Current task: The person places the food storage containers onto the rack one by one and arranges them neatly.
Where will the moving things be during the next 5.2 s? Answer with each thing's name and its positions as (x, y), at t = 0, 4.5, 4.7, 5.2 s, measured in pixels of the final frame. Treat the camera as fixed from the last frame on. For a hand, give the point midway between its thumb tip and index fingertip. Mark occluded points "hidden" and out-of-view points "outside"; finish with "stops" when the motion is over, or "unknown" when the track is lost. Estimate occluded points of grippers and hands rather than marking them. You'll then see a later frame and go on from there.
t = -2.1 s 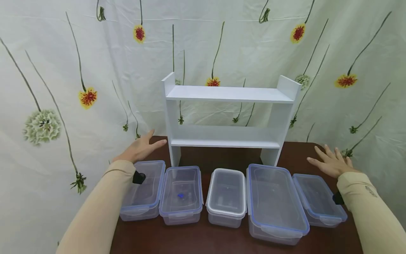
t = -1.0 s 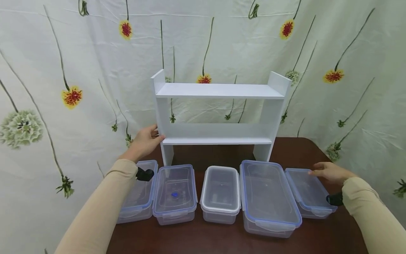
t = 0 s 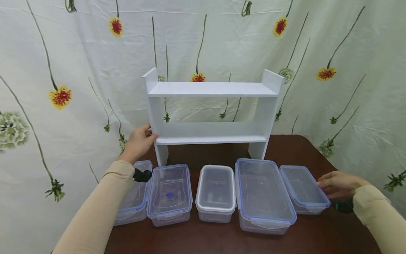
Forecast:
small clear container with blue-rimmed lid: (304, 190) (250, 76) (235, 72) (199, 72)
right hand: (308, 184) (256, 62) (240, 58) (206, 61)

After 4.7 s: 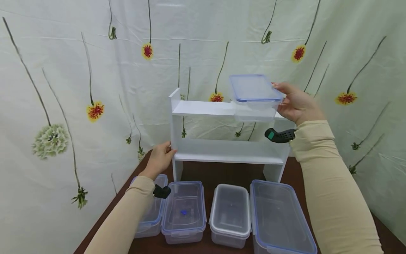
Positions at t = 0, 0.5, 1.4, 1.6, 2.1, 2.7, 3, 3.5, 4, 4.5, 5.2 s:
small clear container with blue-rimmed lid: (256, 97) (220, 95) (196, 98) (194, 98) (191, 98) stops
right hand: (261, 85) (227, 84) (203, 89) (202, 89) (200, 91) (204, 91) (216, 94) (233, 116) (266, 163) (290, 186) (292, 211)

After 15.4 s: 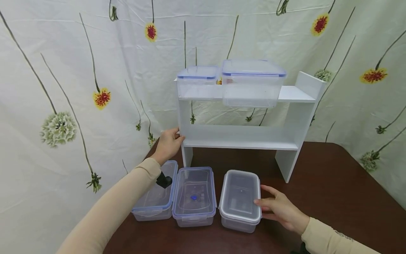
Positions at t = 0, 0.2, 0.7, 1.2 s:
clear container with white-rimmed lid: (240, 200) (241, 200) (245, 202) (253, 204)
right hand: (249, 193) (249, 193) (251, 192) (260, 189)

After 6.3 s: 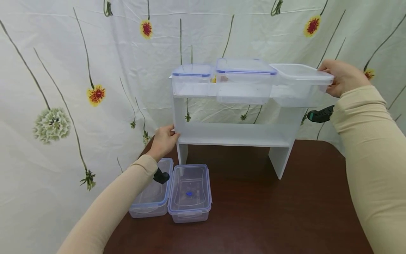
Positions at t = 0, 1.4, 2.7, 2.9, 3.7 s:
right hand: (309, 69) (296, 119) (201, 181) (198, 183) (196, 181)

